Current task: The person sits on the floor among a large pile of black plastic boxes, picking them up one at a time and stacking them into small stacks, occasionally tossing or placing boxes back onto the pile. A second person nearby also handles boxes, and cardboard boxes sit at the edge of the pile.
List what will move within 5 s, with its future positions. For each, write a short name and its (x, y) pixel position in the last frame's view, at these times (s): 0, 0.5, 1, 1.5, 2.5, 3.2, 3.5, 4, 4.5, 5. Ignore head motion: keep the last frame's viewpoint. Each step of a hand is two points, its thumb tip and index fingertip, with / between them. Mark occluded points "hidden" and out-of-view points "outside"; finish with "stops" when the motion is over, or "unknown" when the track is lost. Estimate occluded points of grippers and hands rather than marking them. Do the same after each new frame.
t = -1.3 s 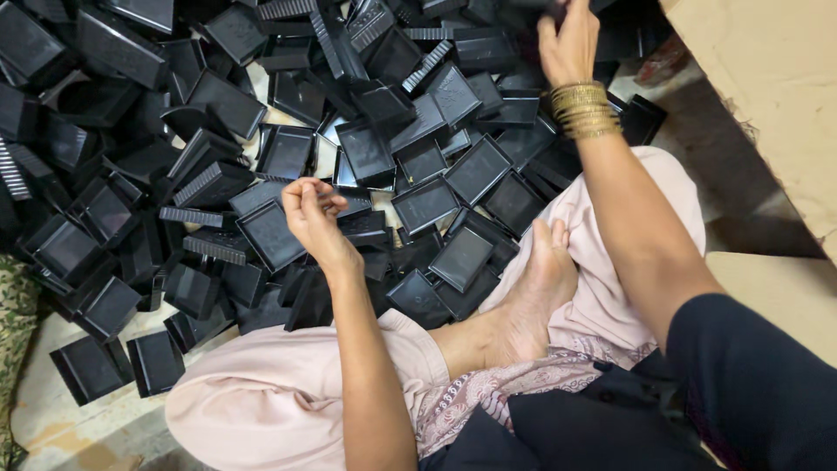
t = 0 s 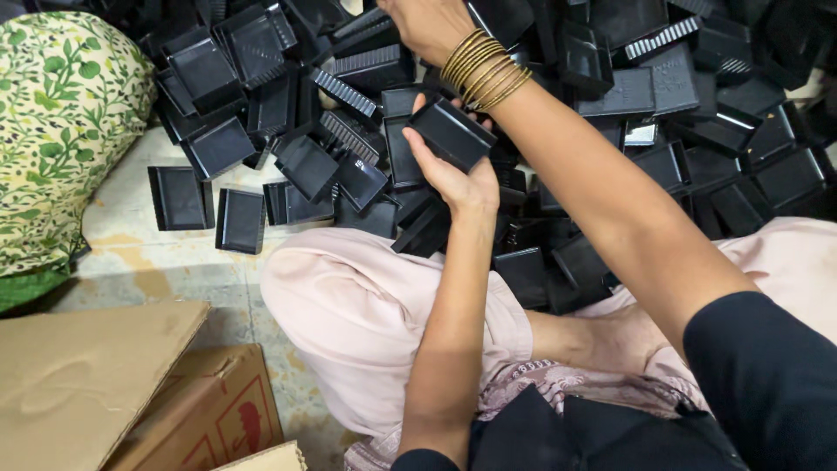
black plastic box half: (451, 132) (483, 115) (486, 101) (478, 105) (476, 143) hidden hidden hidden hidden hidden
black plastic box half: hidden (534, 66) (507, 96) (496, 102) (490, 140) hidden hidden hidden hidden hidden
black ribbed plastic box half: hidden hidden hidden hidden hidden hidden hidden (502, 101) (515, 122) (505, 129)
black plastic box half: hidden (379, 21) (379, 21) (379, 21) (379, 21) (379, 21) (379, 21) (379, 21) (442, 7) (537, 111)
left hand: (404, 135)/(419, 98) (448, 84)/(455, 73) (455, 71)/(481, 46) (445, 76)/(469, 43) (417, 94)/(432, 116) (423, 78)/(447, 75) (403, 80)/(429, 80) (470, 86)/(463, 58) (487, 89)/(496, 77) (490, 83)/(516, 59)

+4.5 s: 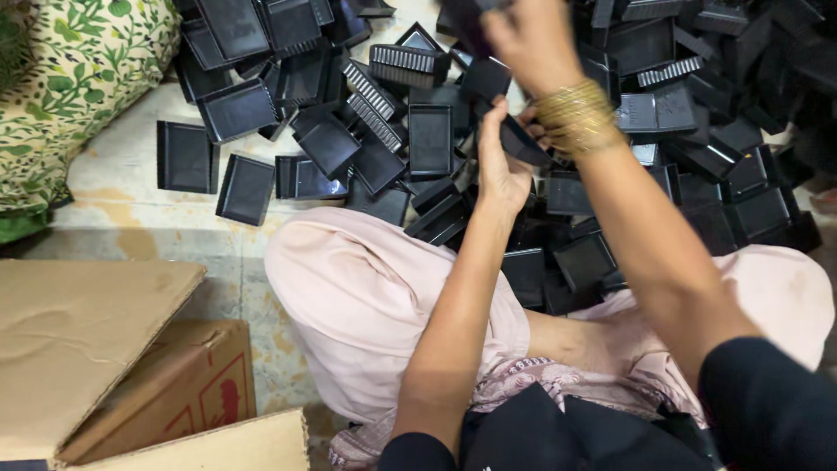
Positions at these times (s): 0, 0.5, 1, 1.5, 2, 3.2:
black ribbed plastic box half: (521, 140) (514, 144) (496, 131) (496, 135) (503, 130) hidden
black plastic box half: (471, 21) (548, 130) (542, 114) (522, 129) (516, 129) hidden
left hand: (500, 105)/(507, 96) (507, 98)/(531, 81) (481, 96)/(504, 71) (480, 100)/(490, 66) (480, 101)/(496, 66) (508, 116)/(508, 120)
right hand: (488, 11)/outside (542, 157)/(575, 122) (527, 153)/(555, 99) (519, 161)/(543, 109) (501, 169)/(526, 110) (727, 116)/(780, 100)

